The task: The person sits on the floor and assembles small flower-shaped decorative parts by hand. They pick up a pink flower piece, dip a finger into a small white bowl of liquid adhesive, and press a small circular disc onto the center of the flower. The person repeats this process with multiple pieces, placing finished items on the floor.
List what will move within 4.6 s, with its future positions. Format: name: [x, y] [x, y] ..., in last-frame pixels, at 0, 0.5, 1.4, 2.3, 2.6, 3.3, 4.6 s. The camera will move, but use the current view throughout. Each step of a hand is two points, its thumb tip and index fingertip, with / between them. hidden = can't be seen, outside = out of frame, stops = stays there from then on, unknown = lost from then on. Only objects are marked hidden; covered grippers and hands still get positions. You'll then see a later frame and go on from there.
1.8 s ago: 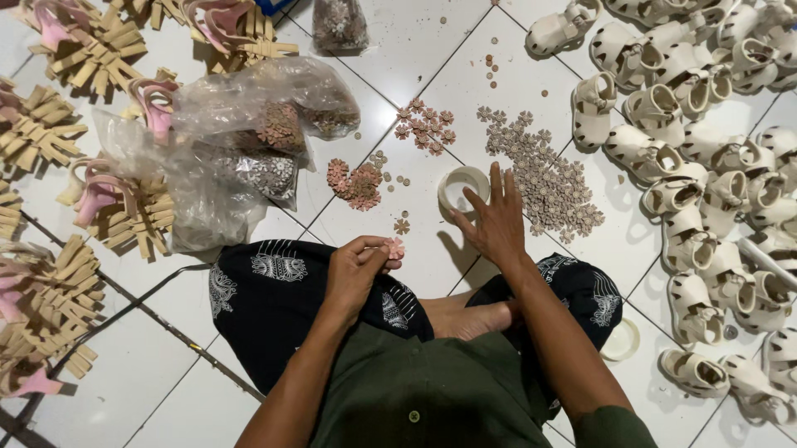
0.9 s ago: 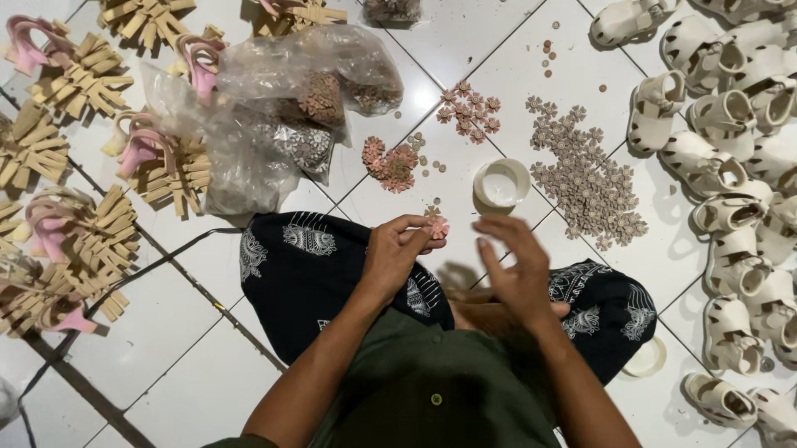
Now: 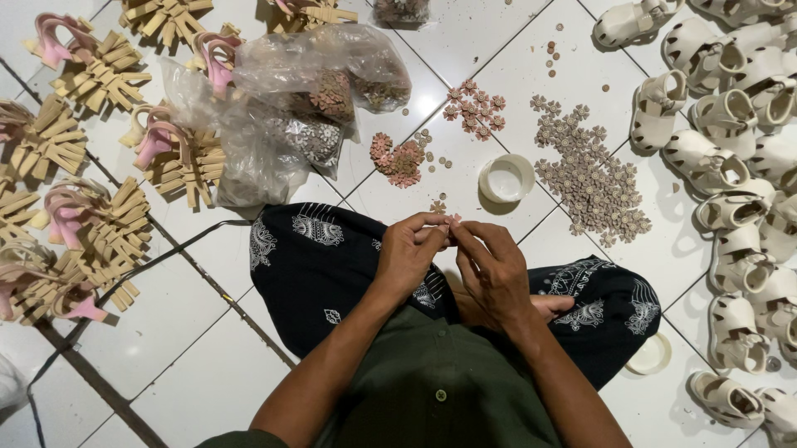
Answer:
pink flower piece: [452, 223] [456, 230] [421, 224] [453, 226] [461, 230] [469, 227] [476, 240]
small round disc: [431, 168] [431, 168] [444, 171] [501, 219] [518, 231] [500, 232] [476, 238]
left hand: [445, 228]/[453, 219] [447, 230]/[451, 227] [411, 225]/[418, 222] [443, 227]/[449, 224] [452, 230]/[457, 226] [461, 229]/[468, 221] [464, 239]/[476, 234]
right hand: [460, 245]/[453, 222] [493, 253]/[489, 234] [442, 172]/[450, 151] [513, 217]/[523, 196] [533, 230]/[546, 205] [508, 237]/[525, 208] [491, 234]/[502, 206]

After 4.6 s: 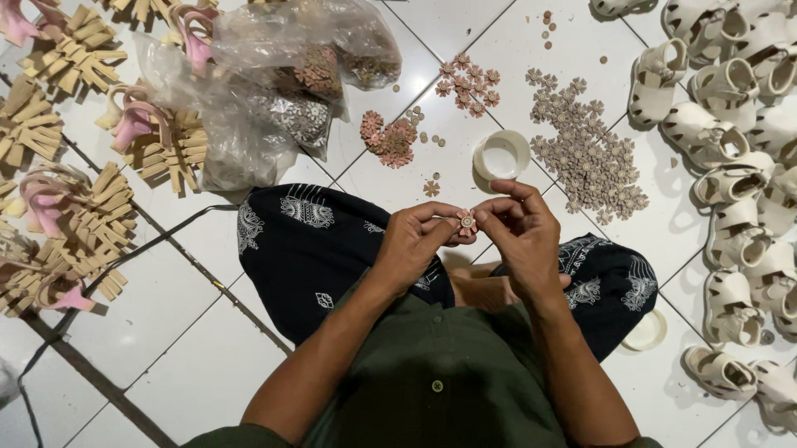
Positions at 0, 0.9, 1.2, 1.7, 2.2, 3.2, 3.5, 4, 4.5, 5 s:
pink flower piece: [466, 223] [459, 231] [464, 231] [471, 235] [458, 218] [460, 234] stops
small round disc: [467, 221] [459, 231] [464, 231] [460, 224] [456, 216] [459, 233] stops
left hand: [454, 221]/[466, 217] [446, 210]/[470, 226] [435, 203]/[464, 223] [466, 234]/[467, 233] [457, 221]/[470, 227] [453, 227]/[458, 234] [450, 229]/[462, 236] [459, 238]/[463, 239] [455, 238]/[464, 244] [463, 242]/[464, 238]
right hand: [481, 215]/[492, 187] [470, 226]/[485, 194] [478, 223]/[491, 193] [479, 229]/[488, 200] [485, 223]/[491, 198] [471, 230]/[482, 198] [476, 231]/[489, 199] [477, 235]/[491, 202] [472, 238]/[485, 203] [479, 234]/[493, 203]

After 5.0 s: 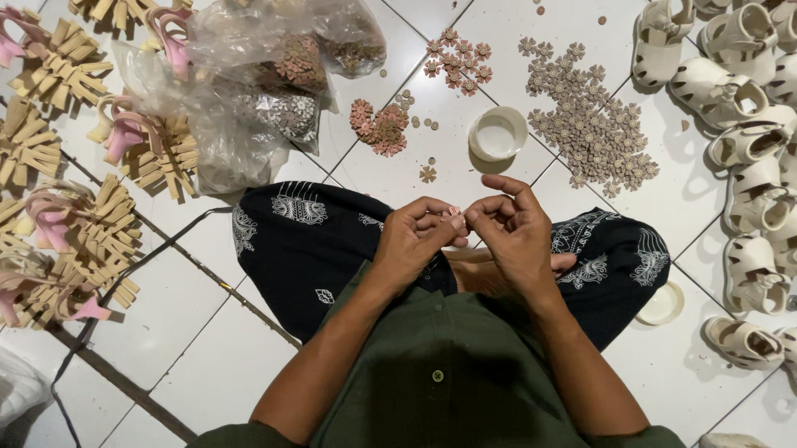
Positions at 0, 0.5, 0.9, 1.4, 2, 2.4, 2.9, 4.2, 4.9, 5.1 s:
pink flower piece: [455, 218] [459, 227] [450, 215] [453, 216] [492, 133] [501, 63] [494, 57] stops
pink flower piece: [427, 174] [427, 174] [427, 174] [427, 174] [427, 174] [427, 174] [427, 174] [428, 173] [455, 189] [460, 190]
left hand: [457, 222]/[459, 218] [456, 221]/[460, 219] [428, 199]/[455, 211] [422, 196]/[452, 204] [425, 196]/[431, 192] [414, 197]/[422, 201] [406, 191]/[411, 204] [404, 180]/[410, 191] [427, 198]/[427, 202] [422, 184]/[425, 209]
right hand: [472, 213]/[485, 180] [482, 213]/[496, 183] [494, 214]/[504, 190] [473, 211]/[485, 183] [507, 130]/[522, 105] [506, 53]/[524, 31] [541, 87]/[553, 66] [427, 173]/[440, 145] [467, 198]/[477, 165] [473, 197]/[489, 162]

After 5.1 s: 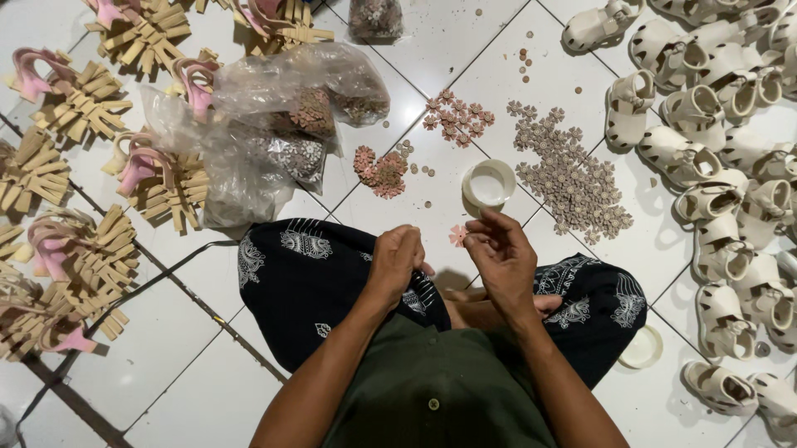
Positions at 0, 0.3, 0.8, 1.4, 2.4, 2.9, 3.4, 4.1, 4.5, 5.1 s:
pink flower piece: [457, 235] [451, 239] [418, 246] [421, 240] [440, 230] [440, 232] [435, 236] [406, 231] [393, 233] [408, 225]
small round disc: [431, 173] [431, 173] [431, 173] [431, 173] [431, 173] [431, 173] [431, 173] [431, 173] [422, 169] [443, 211]
left hand: [420, 228]/[422, 251] [444, 241]/[442, 233] [413, 241]/[417, 236] [413, 237]/[420, 234] [430, 231]/[440, 229] [431, 234]/[441, 232] [425, 234]/[434, 235] [397, 230]/[406, 233] [383, 233]/[393, 235] [397, 225]/[407, 226]
right hand: [468, 242]/[483, 210] [462, 245]/[476, 209] [471, 205]/[487, 184] [478, 210]/[491, 207] [449, 253]/[440, 232] [445, 256]/[438, 232] [473, 259]/[470, 239] [433, 189]/[443, 166] [433, 175]/[422, 150] [453, 202]/[458, 191]

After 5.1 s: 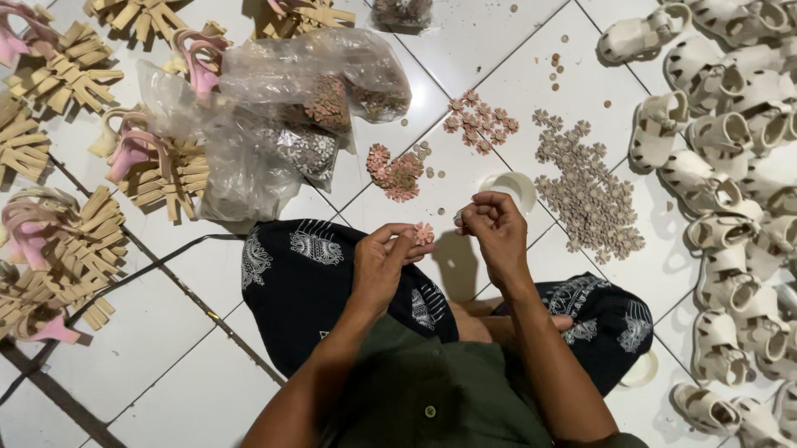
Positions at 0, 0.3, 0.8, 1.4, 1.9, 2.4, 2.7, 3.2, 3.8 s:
pink flower piece: [422, 234] [444, 245] [447, 229] [456, 237] [461, 247] [466, 259] [467, 262] [460, 261] [472, 269]
small round disc: [458, 220] [461, 230] [478, 230] [463, 245] [460, 248] [465, 258] [468, 264] [462, 264] hidden
left hand: [410, 232]/[418, 232] [430, 239]/[442, 236] [434, 227]/[442, 227] [446, 232]/[455, 232] [447, 241]/[459, 241] [463, 254]/[466, 254] [457, 253]/[466, 257] [428, 236]/[457, 256] [463, 264]/[467, 265]
right hand: [469, 212]/[474, 200] [470, 228]/[478, 208] [486, 228]/[500, 207] [467, 242]/[488, 220] [479, 238]/[488, 216] [477, 252]/[488, 225] [479, 254]/[488, 229] [481, 254]/[490, 228] [484, 260]/[491, 236]

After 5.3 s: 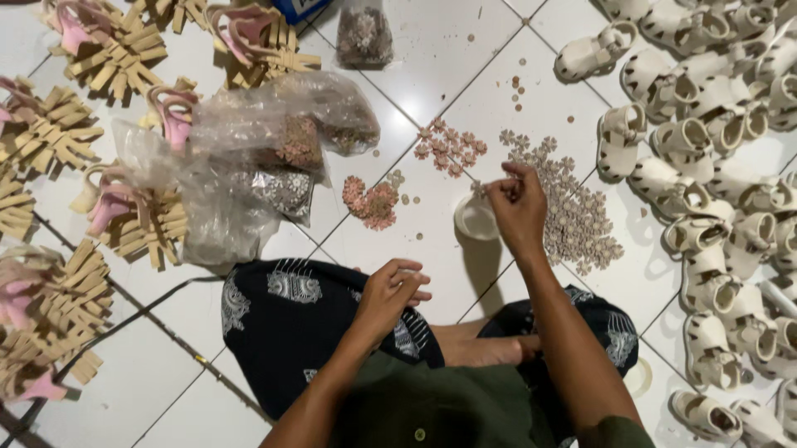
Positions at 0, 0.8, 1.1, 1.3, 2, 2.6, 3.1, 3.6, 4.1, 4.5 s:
pink flower piece: hidden hidden hidden hidden [404, 222] [415, 269] [403, 267] [407, 266] [424, 259] [428, 261]
left hand: [416, 274]/[420, 269] [385, 261]/[391, 280] [371, 261]/[377, 275] [377, 269]/[383, 275] [376, 248]/[380, 251] [410, 263]/[415, 257] [399, 262]/[401, 255] [399, 259]/[408, 259] [413, 255]/[424, 250] [420, 261]/[429, 254]
right hand: [488, 182]/[504, 162] [447, 229]/[448, 207] [407, 234]/[414, 214] [392, 218]/[402, 191] [412, 222]/[423, 197] [462, 235]/[479, 210] [462, 232]/[481, 218] [462, 231]/[479, 219] [450, 280]/[445, 269] [436, 282]/[426, 264]

